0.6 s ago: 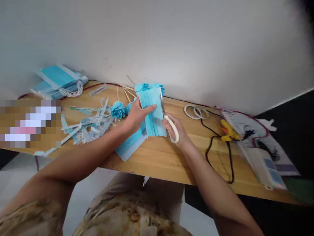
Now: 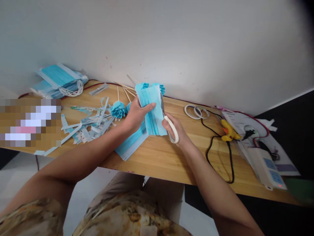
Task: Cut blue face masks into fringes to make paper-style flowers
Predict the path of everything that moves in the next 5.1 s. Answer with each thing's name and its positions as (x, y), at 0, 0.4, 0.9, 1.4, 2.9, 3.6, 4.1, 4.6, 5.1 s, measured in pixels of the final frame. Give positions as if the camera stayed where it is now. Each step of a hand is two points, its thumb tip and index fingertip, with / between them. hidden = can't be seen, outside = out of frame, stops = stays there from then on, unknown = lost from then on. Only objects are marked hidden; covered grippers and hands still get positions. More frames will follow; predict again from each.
blue pleated face mask: (153, 111) (153, 112) (154, 113) (154, 113) (152, 117) stops
left hand: (158, 103)/(151, 96) (159, 105)/(152, 97) (160, 105)/(152, 98) (160, 105)/(152, 98) (159, 104)/(151, 88) (157, 105)/(150, 88) stops

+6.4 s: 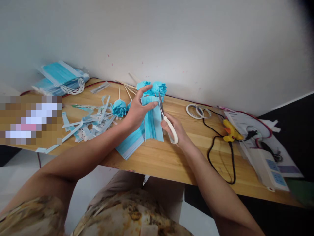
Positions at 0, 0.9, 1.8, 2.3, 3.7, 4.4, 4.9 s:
white-handled scissors: (165, 119) (165, 119) (166, 117) (166, 118) (211, 104) (209, 108) (207, 113)
blue pleated face mask: (153, 118) (153, 120) (155, 123) (155, 123) (160, 102) (183, 111) (185, 118)
left hand: (159, 103)/(152, 86) (160, 104)/(154, 88) (161, 106)/(156, 90) (161, 107)/(155, 91) (156, 94)/(156, 85) (151, 85)/(169, 96) (172, 133)/(179, 111)
right hand: (159, 121)/(155, 118) (158, 120)/(155, 119) (160, 119)/(160, 122) (161, 119)/(164, 126) (206, 104)/(199, 97) (199, 102)/(198, 99) (200, 100)/(193, 109)

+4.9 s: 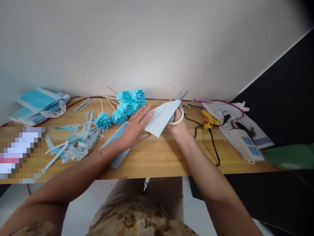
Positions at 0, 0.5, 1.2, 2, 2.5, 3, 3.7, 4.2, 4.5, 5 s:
white-handled scissors: (180, 108) (179, 101) (166, 109) (173, 106) (172, 106) (170, 106) (169, 107) (160, 113) stops
blue pleated face mask: (162, 117) (142, 118) (150, 114) (150, 115) (151, 115) (150, 116) (150, 116) (146, 123) (141, 117) (145, 121)
left hand: (154, 133)/(155, 112) (138, 111)/(138, 109) (146, 118)/(147, 120) (141, 112)/(140, 121) (140, 113)/(141, 120) (141, 112)/(141, 120) (140, 109)/(143, 115) (148, 122)/(143, 121) (141, 112)/(137, 116) (144, 114)/(138, 124)
right hand: (170, 99)/(168, 107) (172, 100)/(171, 96) (155, 112)/(157, 103) (162, 108)/(163, 101) (161, 108)/(163, 101) (160, 109)/(162, 102) (159, 110)/(160, 103) (150, 117)/(152, 108) (151, 116)/(152, 108) (150, 118)/(151, 112)

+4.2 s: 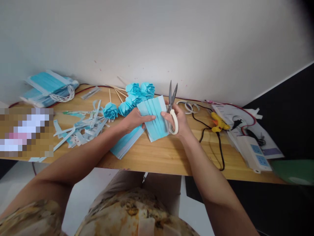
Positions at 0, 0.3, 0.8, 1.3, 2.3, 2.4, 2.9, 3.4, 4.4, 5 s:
white-handled scissors: (171, 110) (172, 109) (171, 110) (178, 106) (172, 109) (172, 109) (176, 106) (178, 107) (176, 107) (174, 108)
blue pleated face mask: (155, 118) (150, 111) (154, 116) (156, 112) (150, 103) (150, 103) (153, 103) (156, 112) (151, 110) (152, 109)
left hand: (158, 117)/(152, 116) (151, 107)/(146, 110) (154, 108)/(146, 118) (148, 102)/(144, 112) (154, 114)/(151, 111) (153, 115)/(150, 113) (151, 115)/(147, 111) (149, 106)/(150, 112) (142, 97)/(150, 100) (152, 112)/(149, 106)
right hand: (161, 112)/(162, 104) (161, 111)/(162, 103) (160, 114)/(161, 108) (169, 107)/(170, 102) (161, 110)/(163, 105) (162, 110)/(164, 105) (166, 108)/(166, 103) (168, 108)/(167, 100) (166, 109)/(166, 103) (164, 110)/(165, 103)

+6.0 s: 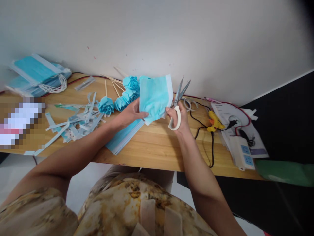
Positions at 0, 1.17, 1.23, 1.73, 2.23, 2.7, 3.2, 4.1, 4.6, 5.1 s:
white-handled scissors: (176, 106) (169, 110) (170, 109) (171, 108) (179, 105) (177, 106) (179, 104) (174, 108) (170, 110) (166, 108)
blue pleated face mask: (155, 98) (145, 94) (145, 94) (145, 93) (150, 98) (149, 99) (148, 102) (153, 107) (149, 108) (117, 83)
left hand: (151, 115)/(151, 100) (142, 97)/(143, 89) (140, 94)/(141, 86) (136, 92)/(139, 90) (135, 90)/(138, 92) (132, 85)/(135, 92) (137, 91)/(136, 96) (137, 93)/(149, 101) (155, 123)/(157, 112) (129, 83)/(127, 91)
right hand: (165, 107)/(168, 100) (158, 112)/(160, 100) (159, 112)/(161, 99) (161, 108)/(163, 98) (167, 107)/(170, 97) (166, 108)/(168, 100) (167, 106)/(170, 100) (163, 110)/(165, 102) (158, 112)/(161, 103) (158, 113)/(156, 102)

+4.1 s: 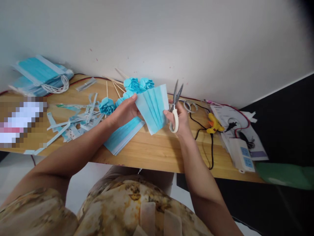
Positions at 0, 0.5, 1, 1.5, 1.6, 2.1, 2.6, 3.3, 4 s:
white-handled scissors: (174, 109) (170, 111) (166, 109) (157, 115) (157, 114) (161, 110) stops
blue pleated face mask: (154, 108) (150, 108) (119, 84) (121, 67) (126, 68) (132, 86) (132, 89) stops
left hand: (138, 93)/(149, 101) (155, 123)/(158, 113) (130, 84)/(128, 92) (142, 73)/(137, 83) (147, 77)/(141, 84) (153, 94)/(150, 101) (154, 96)/(153, 100) (153, 95)/(150, 101) (154, 96)/(153, 101)
right hand: (163, 111)/(165, 103) (158, 113)/(161, 104) (158, 114)/(156, 103) (157, 120)/(145, 111) (156, 119)/(145, 110) (160, 114)/(150, 105) stops

